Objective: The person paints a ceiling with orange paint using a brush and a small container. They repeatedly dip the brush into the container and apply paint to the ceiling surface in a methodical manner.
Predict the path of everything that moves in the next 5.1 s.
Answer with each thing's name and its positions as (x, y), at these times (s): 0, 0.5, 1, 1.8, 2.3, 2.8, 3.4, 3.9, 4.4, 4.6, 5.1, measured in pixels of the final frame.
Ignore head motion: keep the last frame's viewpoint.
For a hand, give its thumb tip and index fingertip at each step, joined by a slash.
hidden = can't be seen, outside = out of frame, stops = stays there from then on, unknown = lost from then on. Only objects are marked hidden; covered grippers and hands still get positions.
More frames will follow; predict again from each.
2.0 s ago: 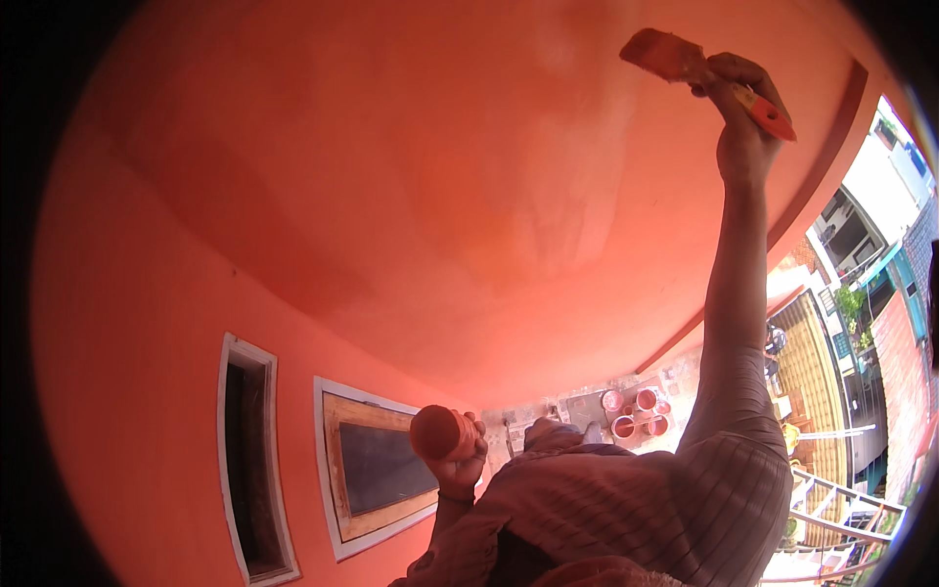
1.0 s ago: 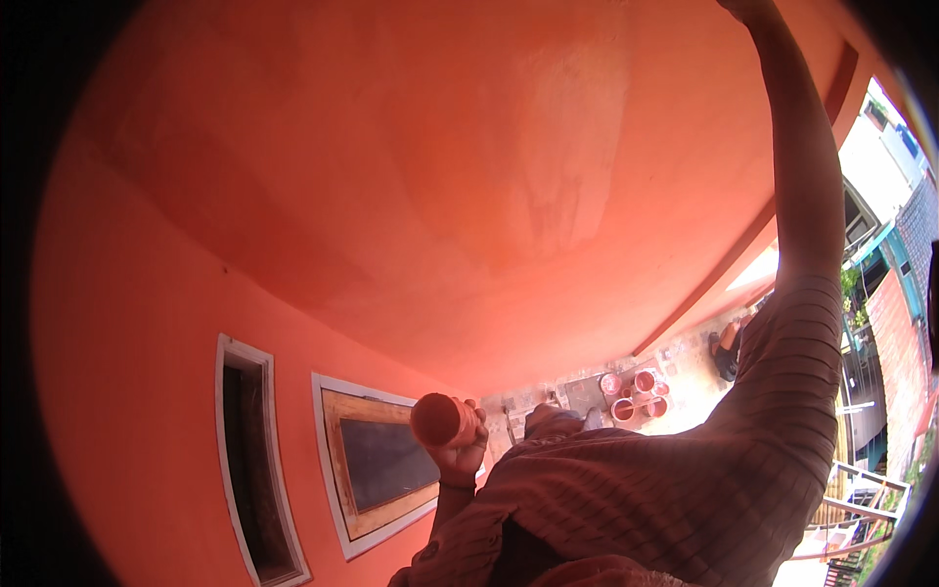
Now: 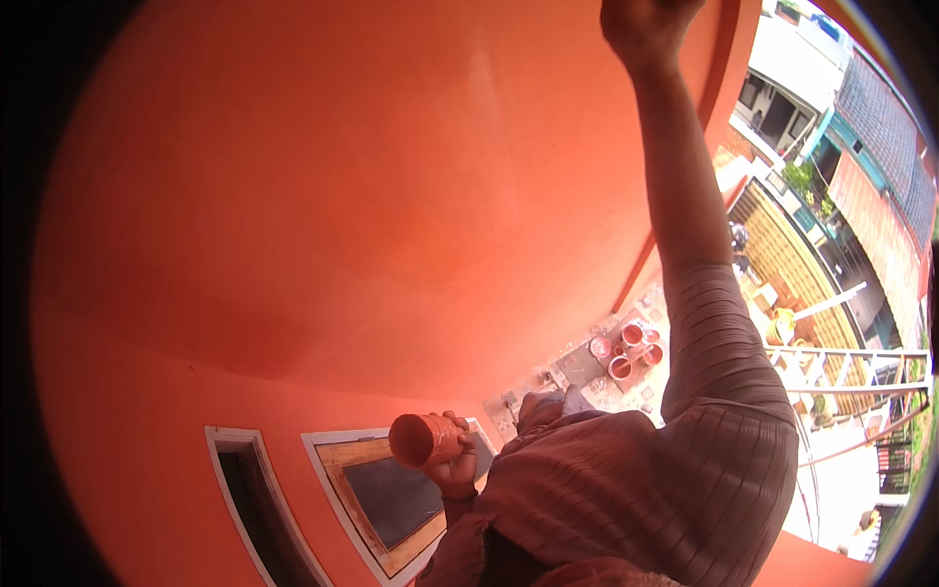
flat paintbrush with orange handle: (570, 219) (590, 323) (554, 317) outside outside (522, 49) (556, 150) (540, 135) (525, 120) (537, 177) (544, 242)
right hand: outside (612, 311)/(603, 314) (570, 325)/(567, 331) outside outside (526, 77)/(541, 85) (558, 163)/(560, 173) outside (525, 145)/(540, 144) (536, 197)/(550, 195) (546, 260)/(556, 264)

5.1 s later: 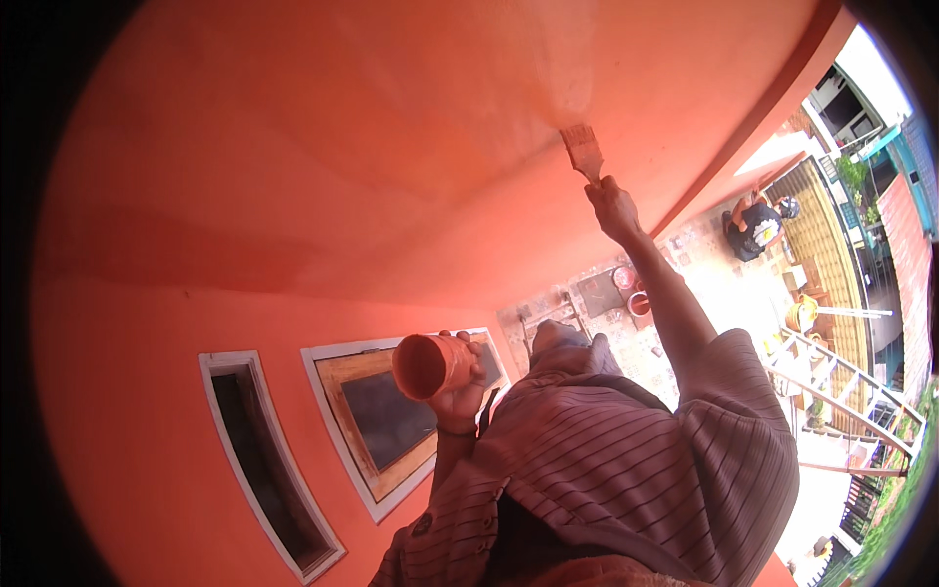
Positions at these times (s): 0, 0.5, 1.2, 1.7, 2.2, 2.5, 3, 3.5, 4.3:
flat paintbrush with orange handle: (590, 166) (599, 134) (590, 109) (594, 196) (588, 91) (588, 57) (595, 21) (568, 208) (528, 186)
small orange paint cup: (431, 365) (435, 378) (434, 379) (435, 371) (437, 373) (436, 380) (430, 375) (432, 386) (435, 384)
left hand: (419, 360)/(445, 333) (418, 375)/(445, 347) (419, 375)/(445, 346) (421, 366)/(448, 339) (420, 371)/(447, 342) (420, 379)/(446, 349) (411, 376)/(437, 346) (415, 387)/(438, 355) (419, 385)/(441, 352)
right hand: (590, 187)/(600, 193) (605, 129)/(602, 139) (602, 122)/(594, 144) (601, 201)/(602, 221) (605, 98)/(598, 123) (606, 87)/(593, 108) (607, 56)/(598, 89) (569, 210)/(581, 221) (533, 207)/(548, 218)

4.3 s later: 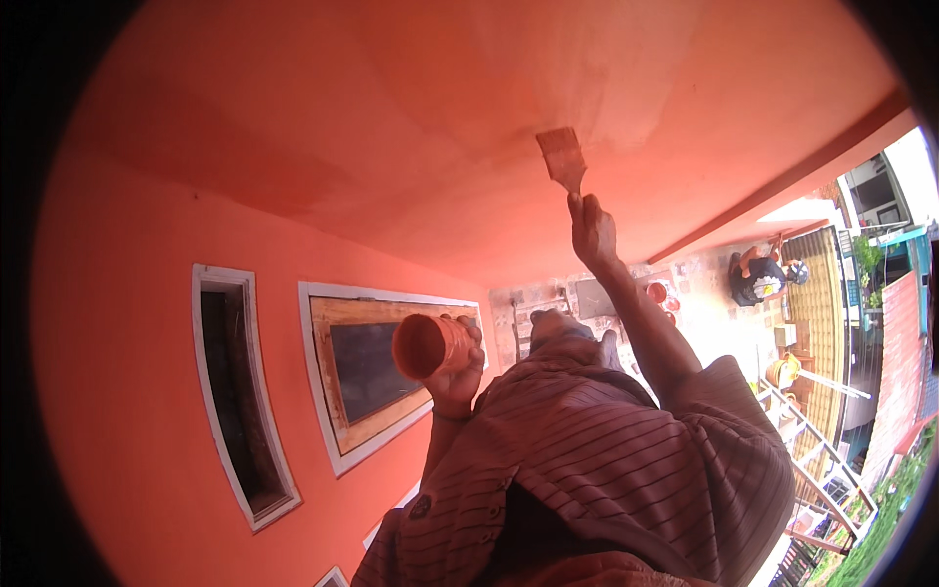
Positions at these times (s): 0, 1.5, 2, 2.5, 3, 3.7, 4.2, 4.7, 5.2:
flat paintbrush with orange handle: (569, 175) (543, 143) (519, 115) (518, 72) (531, 207) (651, 109) (665, 147) (610, 170) (600, 206)
left hand: (415, 343)/(445, 316) (421, 345)/(441, 322) (427, 348)/(441, 328) (436, 348)/(444, 324) (415, 346)/(441, 322) (417, 333)/(447, 309) (410, 331)/(439, 310) (409, 346)/(436, 319) (416, 339)/(443, 315)
right hand: (569, 196)/(579, 210) (543, 171)/(553, 181) (514, 141)/(531, 145) (530, 111)/(541, 109) (536, 222)/(543, 221) (650, 129)/(654, 142) (653, 165)/(658, 171) (605, 184)/(614, 187) (607, 217)/(608, 224)

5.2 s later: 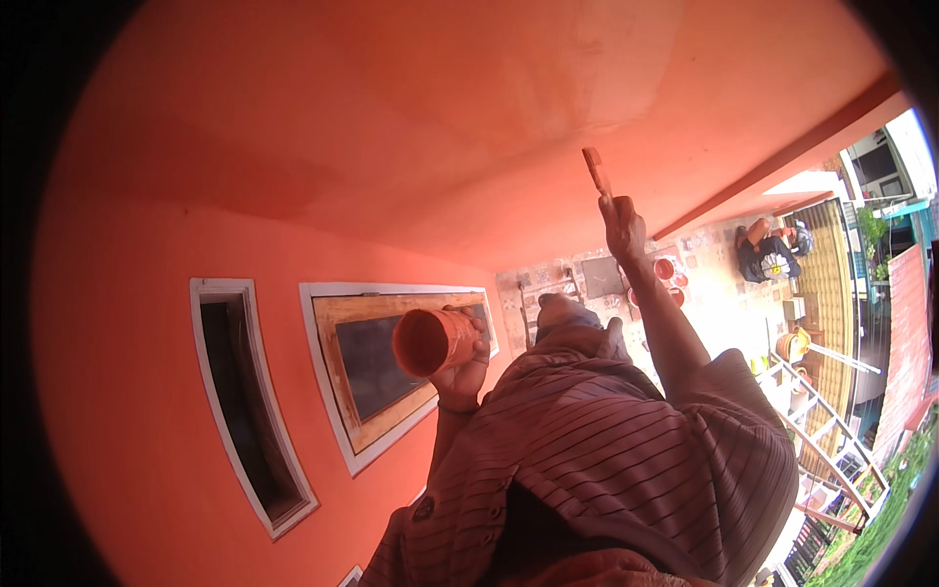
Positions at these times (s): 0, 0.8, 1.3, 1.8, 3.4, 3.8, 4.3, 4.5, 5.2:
flat paintbrush with orange handle: (603, 186) (587, 181) (647, 149) (524, 193) (516, 276) (515, 266) hidden hidden hidden
small orange paint cup: (433, 342) (432, 345) (424, 350) (432, 341) (498, 301) (513, 290) hidden hidden hidden
left hand: (422, 334)/(448, 308) (419, 339)/(446, 312) (413, 344)/(438, 318) (420, 336)/(448, 310) (469, 298)/(489, 283) (476, 281)/(473, 281) (369, 518)/(405, 487) outside outside
right hand: (610, 197)/(612, 204) (594, 188)/(600, 202) (653, 160)/(645, 177) (537, 192)/(541, 215) (505, 325)/(489, 305) (515, 285)/(493, 281) unknown

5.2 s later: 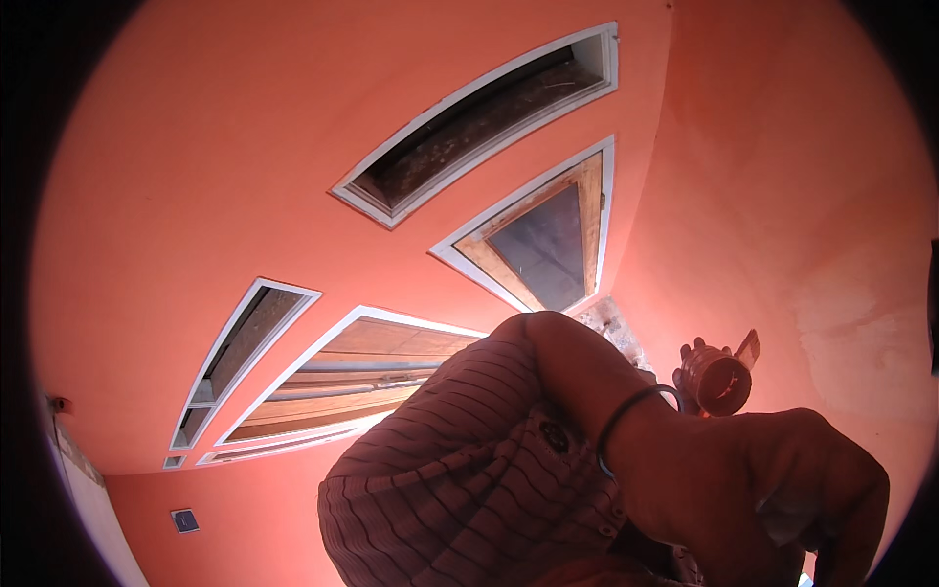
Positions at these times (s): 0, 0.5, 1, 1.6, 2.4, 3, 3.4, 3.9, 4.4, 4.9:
flat paintbrush with orange handle: hidden hidden hidden hidden hidden hidden (739, 355) (711, 311) (719, 311) (735, 350)
small orange paint cup: hidden hidden hidden hidden hidden hidden (719, 377) (703, 339) (703, 335) (724, 350)
left hand: (785, 533)/(840, 525) (773, 566)/(825, 555) (770, 573)/(823, 554) (754, 548)/(808, 523) (754, 570)/(803, 537) (791, 542)/(823, 500) (609, 204)/(592, 182) (539, 179)/(492, 139) (536, 175)/(489, 139) (532, 168)/(482, 139)

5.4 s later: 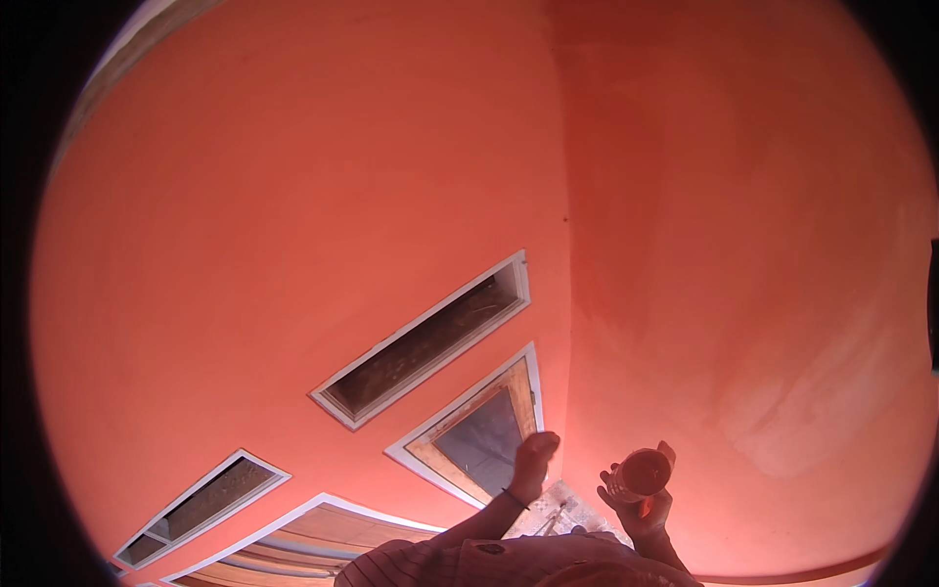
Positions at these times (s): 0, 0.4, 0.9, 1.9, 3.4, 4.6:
flat paintbrush with orange handle: (657, 473) (637, 461) (635, 453) (642, 489) (734, 485) (683, 479)
small orange paint cup: (641, 475) (609, 462) (594, 464) (535, 471) (617, 473) (654, 490)
left hand: (553, 438)/(553, 437) (586, 447)/(605, 447) (582, 455)/(606, 453) (535, 457)/(566, 462) (613, 452)/(637, 462) (642, 451)/(669, 463)
right hand: (656, 472)/(632, 461) (613, 470)/(605, 459) (622, 459)/(606, 459) (634, 505)/(639, 500) (747, 492)/(749, 490) (674, 484)/(682, 470)

